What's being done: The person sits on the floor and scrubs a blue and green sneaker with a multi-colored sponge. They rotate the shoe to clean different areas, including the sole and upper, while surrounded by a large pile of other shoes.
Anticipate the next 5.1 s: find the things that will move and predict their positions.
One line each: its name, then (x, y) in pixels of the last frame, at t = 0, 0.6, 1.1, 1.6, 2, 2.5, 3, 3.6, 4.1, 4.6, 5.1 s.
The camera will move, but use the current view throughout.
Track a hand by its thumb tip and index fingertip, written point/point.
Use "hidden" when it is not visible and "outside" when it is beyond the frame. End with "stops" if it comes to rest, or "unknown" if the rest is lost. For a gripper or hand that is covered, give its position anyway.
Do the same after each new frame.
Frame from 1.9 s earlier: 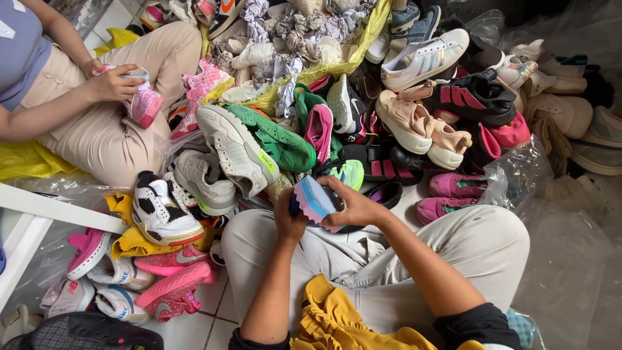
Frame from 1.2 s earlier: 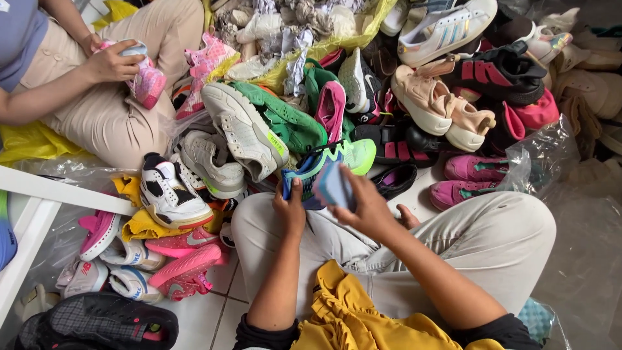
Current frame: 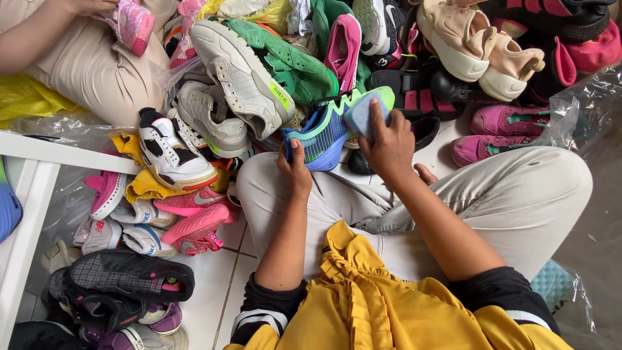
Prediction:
blue and green sneaker: (332, 126) (345, 118) (335, 129) (339, 116) (330, 125) (332, 127) (337, 114) (345, 131) (367, 112) (353, 133) (355, 132)
pink and blue layered sponge: (365, 117) (327, 145) (397, 100) (324, 149) (368, 109) (396, 98) (339, 135) (398, 100) (347, 130) (393, 98) (409, 96)
left hand: (294, 135)/(298, 135) (294, 137)/(298, 136) (293, 143)/(297, 142) (284, 133)/(291, 130) (284, 132)/(290, 129) (306, 133)/(297, 128) (316, 147)/(304, 133) (323, 158)/(313, 140) (328, 167)/(350, 164) (333, 163)/(351, 162) (333, 163)/(351, 163)
right hand: (361, 131)/(374, 100) (322, 164)/(328, 130) (387, 111)/(407, 87) (323, 169)/(330, 133) (362, 121)/(374, 95) (389, 107)/(408, 87) (336, 153)/(345, 125) (395, 106)/(411, 95) (347, 153)/(349, 118) (388, 114)/(405, 90) (404, 104)/(427, 89)

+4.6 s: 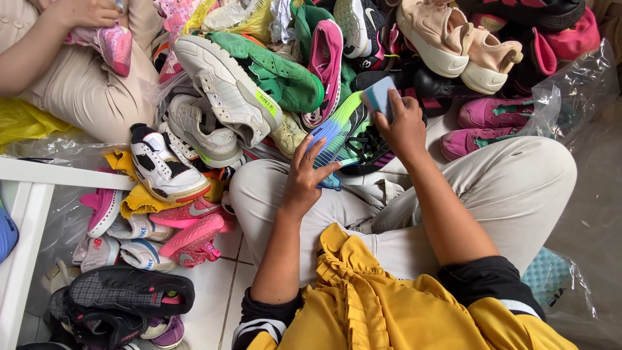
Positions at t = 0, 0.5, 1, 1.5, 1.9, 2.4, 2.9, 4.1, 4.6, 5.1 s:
blue and green sneaker: (342, 136) (343, 135) (339, 137) (343, 133) (346, 110) (342, 129) (340, 112) (340, 131) (329, 138) (339, 135)
pink and blue layered sponge: (380, 99) (396, 96) (367, 101) (393, 105) (336, 128) (388, 101) (337, 136) (400, 103) (351, 105) (374, 89)
right hand: (376, 115)/(391, 90) (391, 104)/(412, 88) (369, 118)/(375, 90) (386, 111)/(402, 96) (342, 146)/(337, 118) (382, 113)/(398, 94) (354, 155)/(336, 126) (394, 108)/(413, 94) (356, 125)/(353, 94) (376, 111)/(386, 79)

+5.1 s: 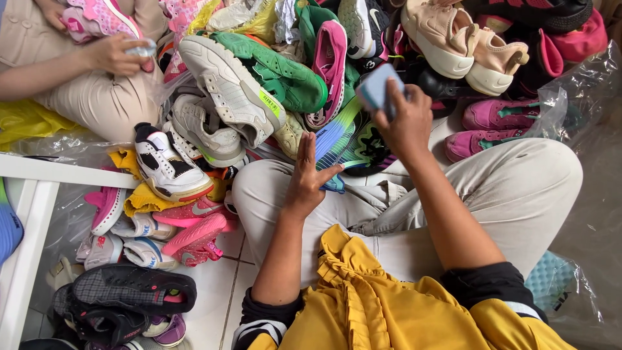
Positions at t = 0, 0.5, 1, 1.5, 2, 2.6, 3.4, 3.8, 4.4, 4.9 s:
blue and green sneaker: (343, 136) (345, 138) (338, 139) (345, 128) (337, 139) (351, 118) (337, 138) (325, 148) (339, 133) (337, 132)
pink and blue layered sponge: (379, 90) (384, 95) (363, 114) (335, 160) (367, 114) (326, 145) (382, 98) (341, 117) (393, 107) (380, 127)
left hand: (327, 168)/(344, 167) (330, 168)/(345, 168) (309, 170)/(317, 141) (310, 169)/(302, 141) (311, 170)/(298, 139) (320, 163)/(294, 143) (320, 166)/(291, 140) (323, 165)/(287, 140) (326, 164)/(294, 134) (321, 133)/(313, 131)
right hand: (381, 112)/(391, 80) (386, 115)/(390, 86) (365, 133)/(368, 105) (345, 183)/(335, 150) (370, 138)/(372, 104) (335, 166)/(320, 134) (382, 119)/(390, 89) (352, 138)/(342, 108) (390, 122)/(404, 101) (375, 145)/(381, 113)

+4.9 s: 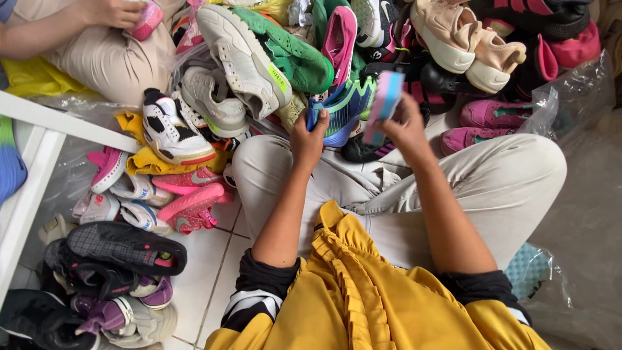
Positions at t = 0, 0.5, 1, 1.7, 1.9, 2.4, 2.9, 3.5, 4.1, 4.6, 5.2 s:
blue and green sneaker: (342, 111) (344, 104) (340, 112) (329, 116) (337, 110) (329, 120) (336, 111) (336, 98) (329, 105) (333, 100) (332, 99)
pink and blue layered sponge: (384, 107) (331, 136) (391, 99) (348, 109) (378, 92) (358, 111) (383, 97) (329, 128) (371, 92) (400, 68) (325, 123)
left hand: (327, 110)/(319, 109) (301, 113)/(305, 108) (304, 115)/(310, 113) (298, 117)/(302, 112) (299, 117)/(302, 111) (301, 120)/(305, 112) (297, 120)/(303, 112) (290, 117)/(306, 122) (312, 123)/(309, 127) (314, 125)/(309, 129) (313, 130)/(310, 132)
right hand: (377, 123)/(385, 95) (330, 156)/(346, 115) (380, 117)/(412, 89) (345, 127)/(357, 94) (372, 110)/(392, 79) (354, 128)/(371, 95) (377, 113)/(398, 83) (330, 156)/(339, 115) (371, 113)/(376, 77) (392, 88)/(409, 54) (329, 146)/(326, 113)

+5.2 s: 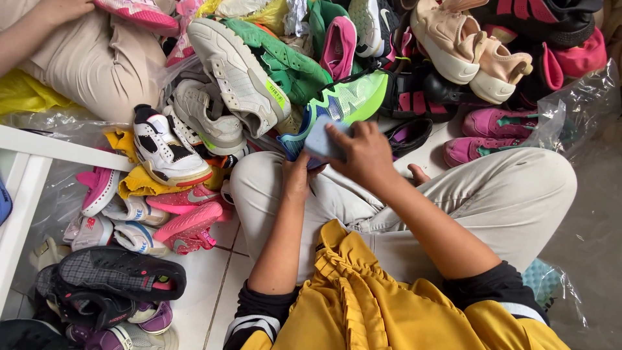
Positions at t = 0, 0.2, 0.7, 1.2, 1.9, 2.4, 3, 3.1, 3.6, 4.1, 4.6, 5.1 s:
blue and green sneaker: (332, 111) (325, 121) (334, 119) (355, 126) (346, 141) (352, 125) (339, 146) (341, 146) (347, 143) (354, 130) (343, 143) (335, 141)
pink and blue layered sponge: (327, 139) (357, 105) (393, 78) (433, 74) (379, 129) (343, 149) (368, 130) (372, 129) (401, 123) (337, 145) (381, 119) (361, 122)
left hand: (314, 144)/(310, 145) (313, 142)/(307, 144) (316, 146)/(310, 138) (343, 149)/(338, 127) (313, 152)/(303, 127) (342, 163)/(302, 128) (327, 172)/(303, 136) (327, 172)/(304, 135) (327, 171)/(304, 135) (313, 145)/(305, 139) (312, 140)/(305, 135) (302, 141)/(302, 133)
right hand: (331, 162)/(327, 128) (358, 127)/(361, 94) (386, 92)/(402, 65) (455, 69)/(425, 72) (378, 141)/(379, 111) (359, 168)/(346, 123) (375, 154)/(382, 113) (378, 153)/(387, 113) (399, 145)/(419, 113) (343, 169)/(351, 123) (381, 141)/(399, 107) (354, 145)/(381, 110)

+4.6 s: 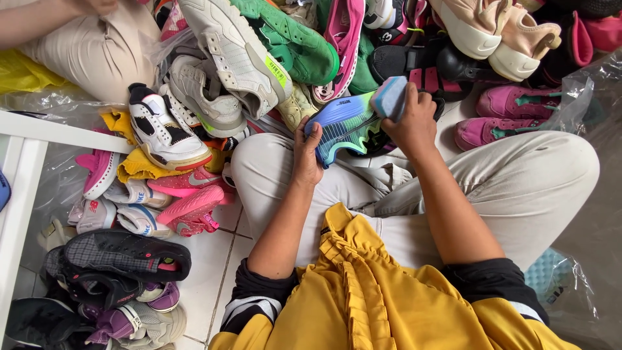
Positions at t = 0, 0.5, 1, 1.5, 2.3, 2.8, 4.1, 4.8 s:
blue and green sneaker: (348, 124) (339, 123) (345, 115) (345, 98) (347, 100) (340, 115) (346, 106) (354, 114)
pink and blue layered sponge: (390, 98) (368, 102) (407, 87) (442, 75) (447, 68) (390, 95) (357, 134) (429, 89)
left hand: (315, 121)/(307, 115) (304, 122)/(304, 114) (295, 125)/(301, 112) (273, 131)/(292, 113) (273, 133)/(291, 115) (304, 138)/(292, 111) (306, 146)/(297, 110) (289, 131)/(301, 114)
right hand: (389, 122)/(410, 85) (359, 128)/(390, 89) (391, 104)/(433, 74) (426, 82)/(471, 64) (429, 83)/(485, 50) (383, 125)/(411, 77) (352, 136)/(367, 117) (430, 118)/(452, 72)

